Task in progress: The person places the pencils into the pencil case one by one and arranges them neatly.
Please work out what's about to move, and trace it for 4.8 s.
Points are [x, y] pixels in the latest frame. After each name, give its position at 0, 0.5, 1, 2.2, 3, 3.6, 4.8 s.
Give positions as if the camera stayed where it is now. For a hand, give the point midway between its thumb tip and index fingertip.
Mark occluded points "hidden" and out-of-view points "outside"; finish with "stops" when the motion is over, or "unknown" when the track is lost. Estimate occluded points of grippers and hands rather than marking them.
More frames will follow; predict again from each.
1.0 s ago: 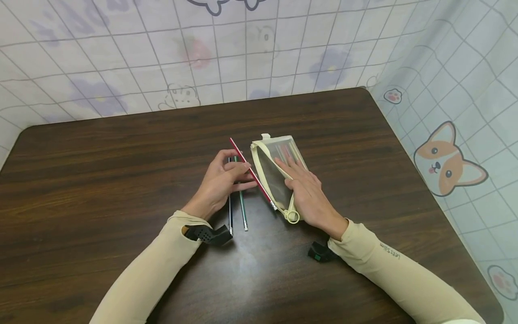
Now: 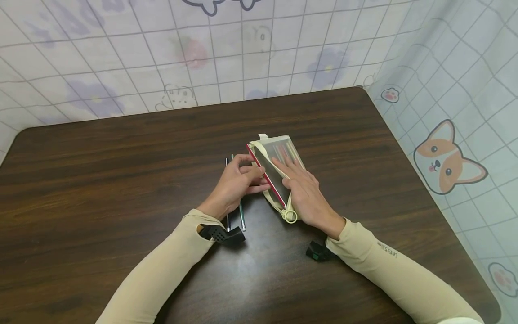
red pencil: [266, 176] [276, 180] hidden hidden hidden hidden hidden
dark blue pencil: [227, 197] [227, 197] [227, 197] [227, 197] [223, 197] [217, 195] [233, 184]
left hand: [260, 165] [270, 167] [270, 166] [227, 172] [226, 180] [221, 178] [232, 168]

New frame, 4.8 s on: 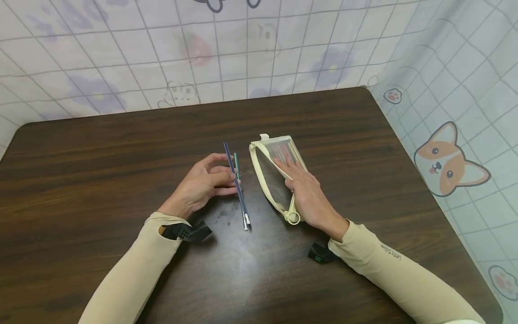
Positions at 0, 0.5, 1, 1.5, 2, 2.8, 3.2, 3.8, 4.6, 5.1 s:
dark blue pencil: [237, 184] [253, 172] [264, 171] [270, 175] [278, 179] hidden hidden hidden hidden hidden
left hand: [235, 167] [246, 160] [256, 159] [265, 165] [272, 168] [262, 166] [249, 169] [242, 170] stops

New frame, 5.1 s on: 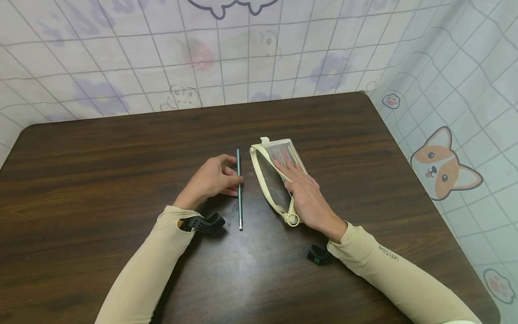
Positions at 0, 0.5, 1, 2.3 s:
teal pencil: [240, 189] [248, 181] [257, 175] [280, 181]
left hand: [240, 170] [244, 163] [250, 159] [264, 168]

